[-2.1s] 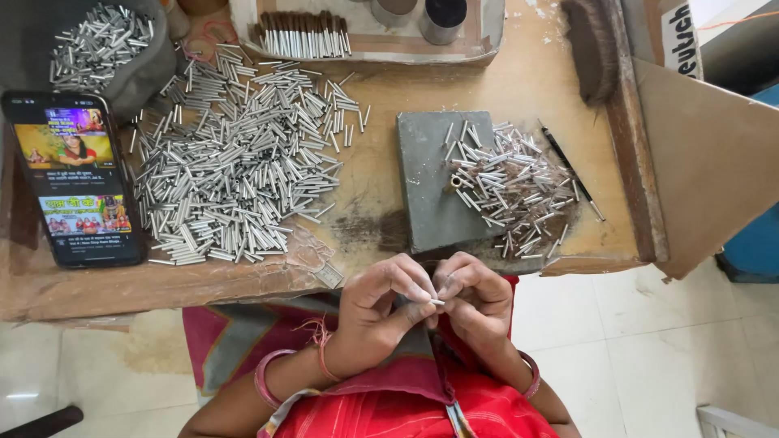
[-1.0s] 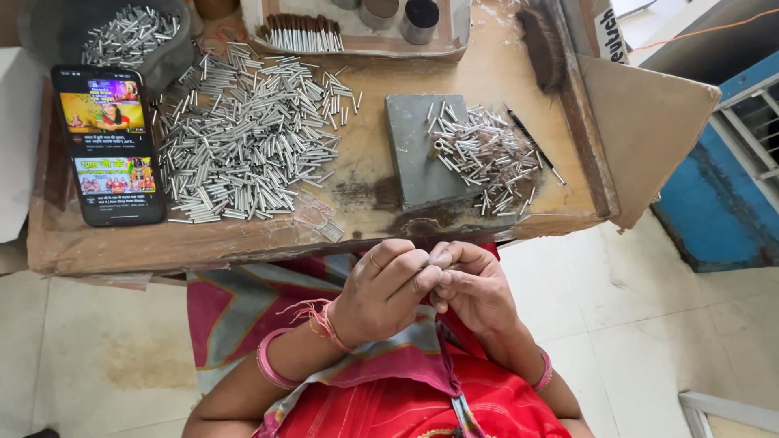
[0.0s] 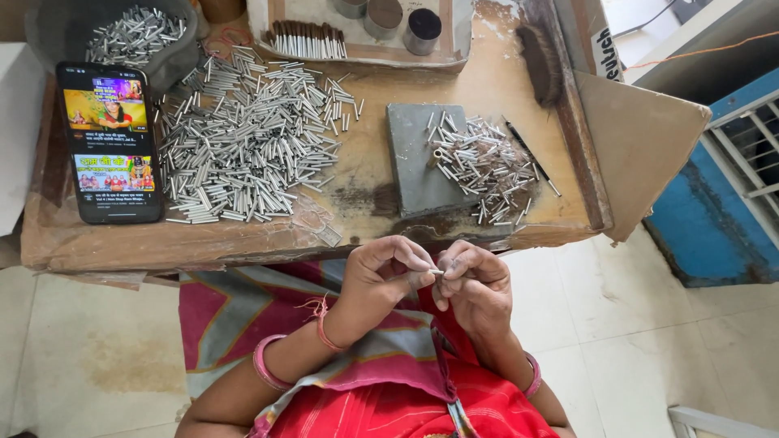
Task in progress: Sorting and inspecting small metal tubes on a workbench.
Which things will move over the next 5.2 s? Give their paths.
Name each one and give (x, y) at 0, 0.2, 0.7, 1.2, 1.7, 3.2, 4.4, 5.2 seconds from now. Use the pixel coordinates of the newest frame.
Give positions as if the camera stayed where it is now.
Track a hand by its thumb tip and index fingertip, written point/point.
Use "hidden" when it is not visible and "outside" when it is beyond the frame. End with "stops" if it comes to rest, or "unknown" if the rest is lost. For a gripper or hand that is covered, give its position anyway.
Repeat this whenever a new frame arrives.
left hand: (429, 278)/(420, 274) (431, 281)/(421, 276) (429, 280)/(419, 274) (424, 275)/(412, 272) (424, 266)/(412, 264) (424, 261)/(415, 255) (434, 272)/(420, 265) (442, 275)/(426, 271)
right hand: (458, 280)/(456, 276) (457, 279)/(454, 273) (446, 274)/(445, 269) (436, 276)/(432, 266) (432, 265)/(435, 254) (446, 265)/(447, 254) stops

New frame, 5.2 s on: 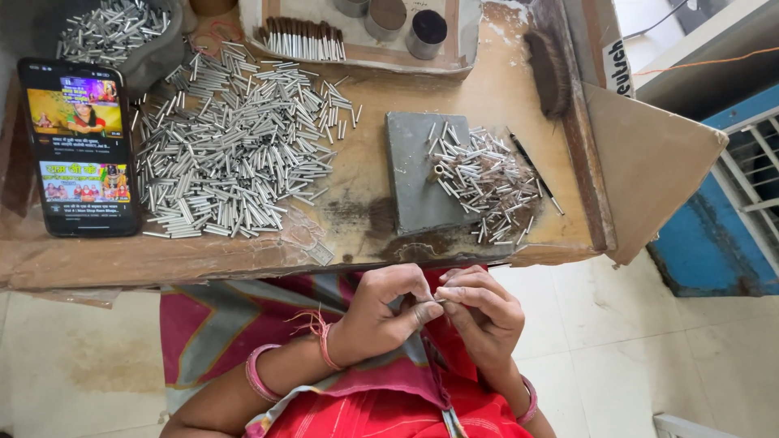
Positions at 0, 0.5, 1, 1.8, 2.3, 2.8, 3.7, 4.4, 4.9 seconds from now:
small silver metal tube: (438, 301) (438, 284) (481, 245) (474, 252) (465, 256) (468, 247) (448, 280) (443, 289) (463, 266)
left hand: (439, 309)/(423, 305) (437, 292)/(424, 284) (436, 292)/(422, 284) (437, 290)/(424, 286) (432, 280)/(423, 276) (437, 281)/(427, 276) (445, 285)/(434, 278) (442, 298)/(430, 300) (403, 237)/(386, 235)
right hand: (443, 301)/(445, 291) (444, 287)/(445, 276) (486, 250)/(494, 243) (480, 249)/(487, 246) (474, 249)/(476, 246) (478, 242)/(482, 240) (452, 279)/(463, 271) (450, 290)/(448, 280) (468, 260)/(467, 255)

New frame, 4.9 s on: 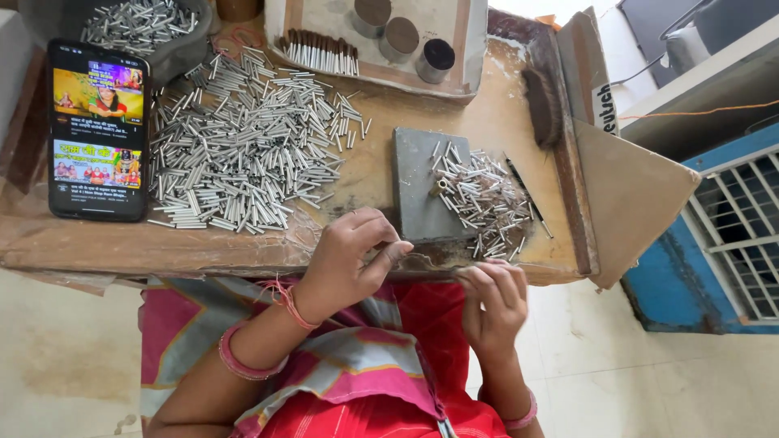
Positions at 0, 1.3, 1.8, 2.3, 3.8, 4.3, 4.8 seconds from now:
small silver metal tube: (460, 280) (440, 253) hidden hidden hidden hidden hidden
left hand: (407, 248)/(391, 244) (405, 241)/(389, 240) (410, 241)/(393, 238) (409, 239)/(396, 236) (393, 201)/(406, 197) (380, 239)/(377, 216) (382, 248)/(385, 213)
right hand: (465, 275)/(465, 269) (448, 253)/(448, 247) (443, 239)/(446, 233) (442, 235)/(444, 229) (408, 243)/(404, 226) (411, 250)/(404, 239) (414, 250)/(406, 240)

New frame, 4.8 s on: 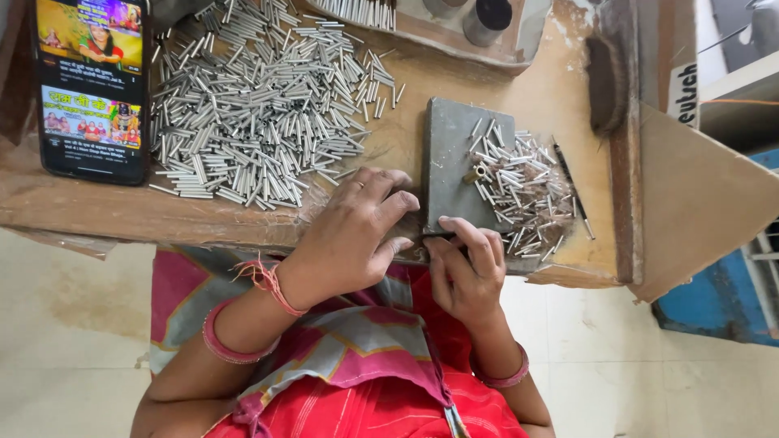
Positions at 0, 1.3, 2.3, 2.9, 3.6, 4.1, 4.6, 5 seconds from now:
small silver metal tube: hidden (439, 243) hidden hidden (426, 246) (450, 253) (456, 259) (460, 255)
left hand: (405, 244)/(411, 207) (391, 181)/(420, 176) (393, 210)/(400, 186) (400, 226)/(402, 194) (402, 234)/(428, 218) (433, 250)/(435, 247) (400, 233)/(403, 208) (394, 194)/(395, 188)
right hand: (438, 248)/(432, 237) (445, 252)/(446, 245) (413, 209)/(411, 197) (427, 253)/(429, 245) (432, 250)/(439, 243) (437, 269)/(445, 256) (469, 257)/(470, 252) (479, 249)/(478, 244)

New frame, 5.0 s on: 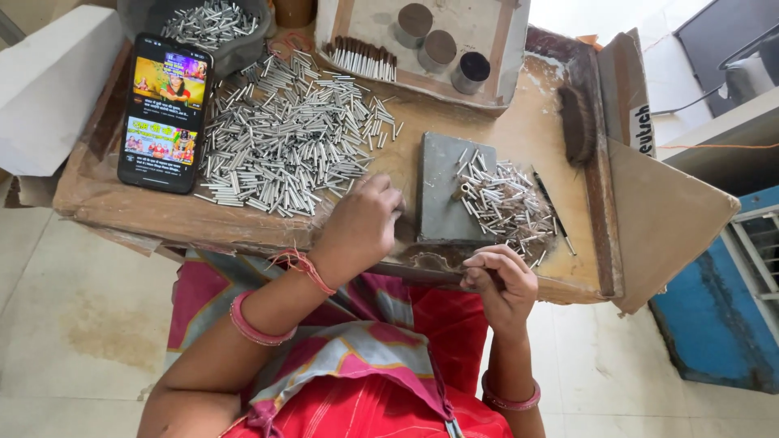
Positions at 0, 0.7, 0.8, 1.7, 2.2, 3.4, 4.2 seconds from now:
small silver metal tube: (455, 270) (460, 266) (461, 264) (448, 206) hidden hidden hidden
small brass cylinder: (463, 190) (463, 190) (463, 190) (438, 209) (446, 208) (452, 200) (452, 200)
tuft of brown bristles: hidden hidden hidden hidden hidden (454, 252) (393, 268)
left hand: (396, 218)/(397, 212) (424, 205)/(431, 193) (453, 203)/(451, 173) (434, 222)/(429, 209) (436, 225)/(430, 205) (440, 256)/(439, 249) (378, 274)/(377, 268)
right hand: (472, 266)/(471, 261) (470, 261)/(470, 257) (469, 261)/(469, 257) (463, 206)/(459, 201) (444, 224)/(453, 185) (478, 249)/(477, 242) (469, 275)/(469, 270)

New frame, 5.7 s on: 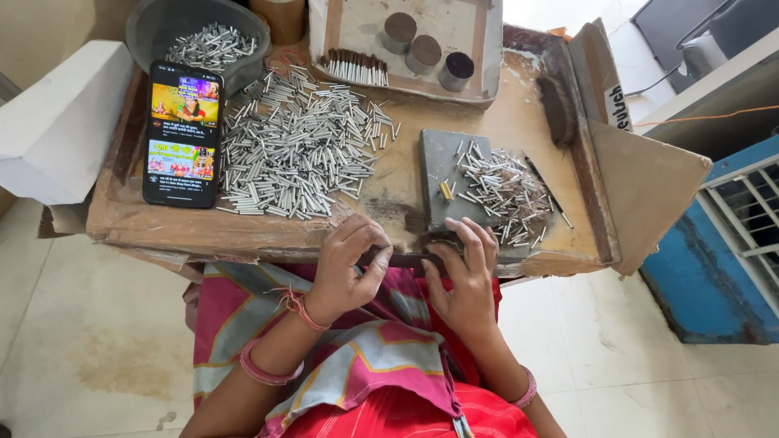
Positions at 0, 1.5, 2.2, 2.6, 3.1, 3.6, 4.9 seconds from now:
left hand: (386, 250)/(383, 247) (379, 258)/(378, 249) (379, 260)/(378, 252) (380, 260)/(379, 252) (388, 251)/(385, 245) (392, 251)/(389, 245) (396, 230)/(403, 220)
right hand: (426, 263)/(432, 247) (420, 245)/(421, 236) (426, 245)/(428, 237) (425, 246)/(427, 237) (423, 240)/(423, 228) (425, 238)/(425, 222) (436, 267)/(437, 260)

